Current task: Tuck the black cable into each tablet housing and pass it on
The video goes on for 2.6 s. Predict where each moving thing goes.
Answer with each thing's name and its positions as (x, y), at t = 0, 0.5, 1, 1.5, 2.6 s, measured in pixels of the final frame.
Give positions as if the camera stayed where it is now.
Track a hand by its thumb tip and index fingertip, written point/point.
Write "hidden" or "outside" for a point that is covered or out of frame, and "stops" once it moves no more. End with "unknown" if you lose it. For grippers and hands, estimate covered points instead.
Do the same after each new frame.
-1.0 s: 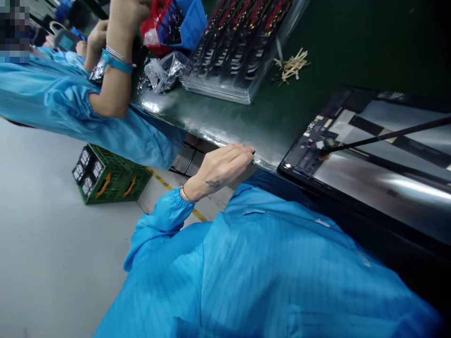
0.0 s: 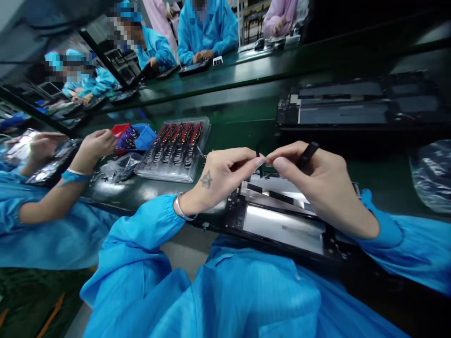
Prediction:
black tweezers: (307, 155) (306, 165) (353, 186) (350, 184) (351, 178)
black tablet housing: (285, 218) (285, 218) (288, 209) (292, 213) (292, 213)
thin black cable: (261, 161) (265, 166) (296, 184) (300, 185) (304, 183)
left hand: (265, 162)/(259, 168) (262, 168)/(269, 167) (256, 178)/(261, 174) (272, 189)/(277, 185) (276, 185)/(285, 181)
right hand: (268, 158)/(268, 162) (276, 164)/(279, 173) (318, 183)/(328, 194) (320, 185)/(326, 190) (314, 179)/(332, 192)

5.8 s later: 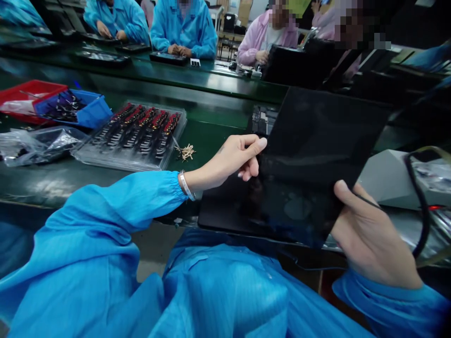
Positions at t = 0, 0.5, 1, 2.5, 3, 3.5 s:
black tweezers: (366, 201) (350, 197) (331, 205) hidden hidden (366, 164)
black tablet housing: (314, 164) (299, 171) (263, 195) (217, 90) (233, 94) (233, 94)
black tablet housing: (263, 120) (263, 120) (263, 120) (263, 120) (263, 120) (329, 117)
black foam tray: (225, 208) (225, 208) (225, 208) (215, 102) (233, 101) (233, 101)
left hand: (284, 133)/(255, 155) (275, 139)/(253, 158) (262, 158)/(257, 150) (201, 70)/(198, 73) (235, 85)/(236, 94) (268, 103)/(268, 103)
right hand: (328, 182)/(323, 172) (316, 182)/(309, 173) (297, 217)/(284, 199) unknown

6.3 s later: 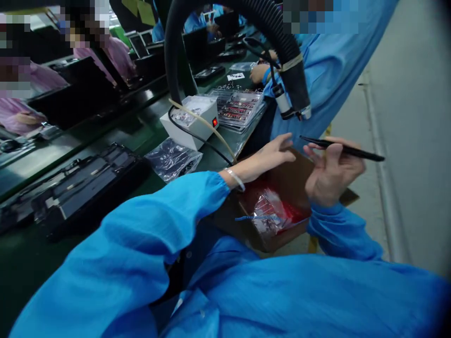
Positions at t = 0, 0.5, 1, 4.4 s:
black tweezers: (343, 148) (308, 133) (48, 223) outside
black tablet housing: hidden (143, 268) (123, 271) (108, 303)
left hand: (288, 159)/(293, 135) (211, 172)/(219, 139) (63, 284)/(80, 266) outside
right hand: (344, 138)/(328, 138) (321, 140)/(294, 146) (17, 247)/(43, 240) outside/(7, 323)

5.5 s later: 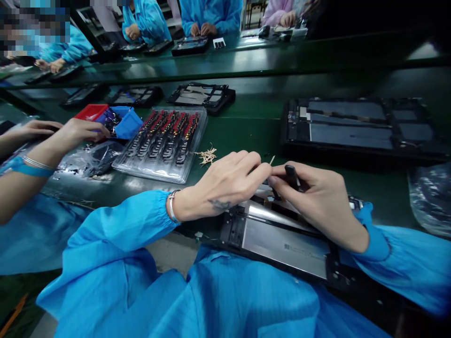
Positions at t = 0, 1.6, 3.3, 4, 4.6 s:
black tweezers: (292, 178) (324, 155) (332, 191) (321, 175) (351, 203)
black tablet housing: (289, 235) (289, 235) (289, 235) (289, 235) (294, 227)
thin black cable: (271, 178) (291, 160) (264, 201) (274, 150) (301, 195)
left hand: (268, 176)/(257, 179) (290, 163)/(279, 158) (243, 234)/(236, 220) (292, 164)/(266, 171) (266, 181)/(259, 186)
right hand: (270, 177)/(267, 184) (284, 163)/(286, 171) (284, 190)/(287, 198) (286, 176)/(286, 184) (324, 202)/(323, 207)

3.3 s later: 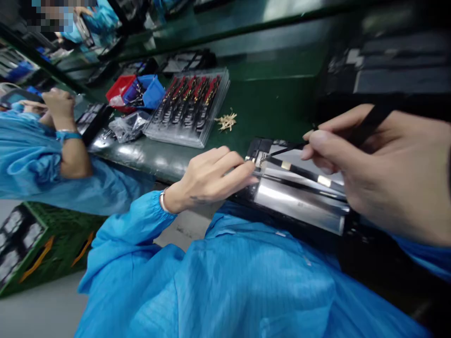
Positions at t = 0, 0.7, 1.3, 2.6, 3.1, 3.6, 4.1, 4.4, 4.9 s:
black tweezers: (366, 127) (356, 113) (393, 158) (390, 160) (398, 154) (391, 159) (384, 162) (378, 162) outside
black tablet housing: (303, 188) (303, 188) (314, 182) (312, 189) (316, 188) (313, 185) (309, 190) (310, 191) (306, 186)
thin black cable: (282, 150) (300, 89) (327, 152) (330, 161) (338, 158) (336, 156) (333, 160) (334, 161) (345, 162)
left hand: (256, 183)/(251, 171) (319, 98)/(288, 118) (287, 138)/(278, 146) (297, 160)/(298, 161) (306, 159)/(310, 157) (300, 156)/(317, 154) (301, 158)/(317, 154) (308, 162)/(323, 155) (334, 159)/(342, 154)
right hand: (306, 134)/(308, 144) (310, 116)/(310, 132) (355, 159)/(353, 167) (358, 161)/(364, 177) (355, 156)/(367, 174) unknown

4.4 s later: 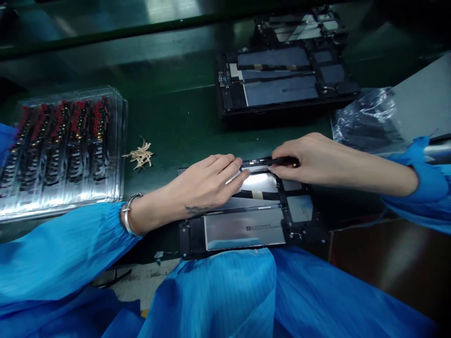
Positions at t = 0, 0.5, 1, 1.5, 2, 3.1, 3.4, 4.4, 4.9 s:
black tweezers: (283, 161) (411, 196) (289, 256) (420, 256) outside hidden (309, 251) (322, 201) outside
black tablet housing: (250, 207) (246, 203) (245, 208) (264, 233) hidden (243, 236) (261, 226) hidden hidden
thin black cable: (256, 171) (264, 171) (264, 171) (259, 129) hidden hidden hidden hidden hidden
left hand: (238, 183)/(247, 170) (256, 172)/(260, 161) (250, 160)/(245, 161) (247, 144)/(247, 129) unknown
right hand: (269, 170)/(281, 174) (328, 173)/(289, 176) (279, 268)/(253, 224) (325, 241)/(300, 245) (417, 159)/(424, 146) (334, 268)/(353, 257) (282, 260)/(253, 258) (301, 224)/(297, 177) outside

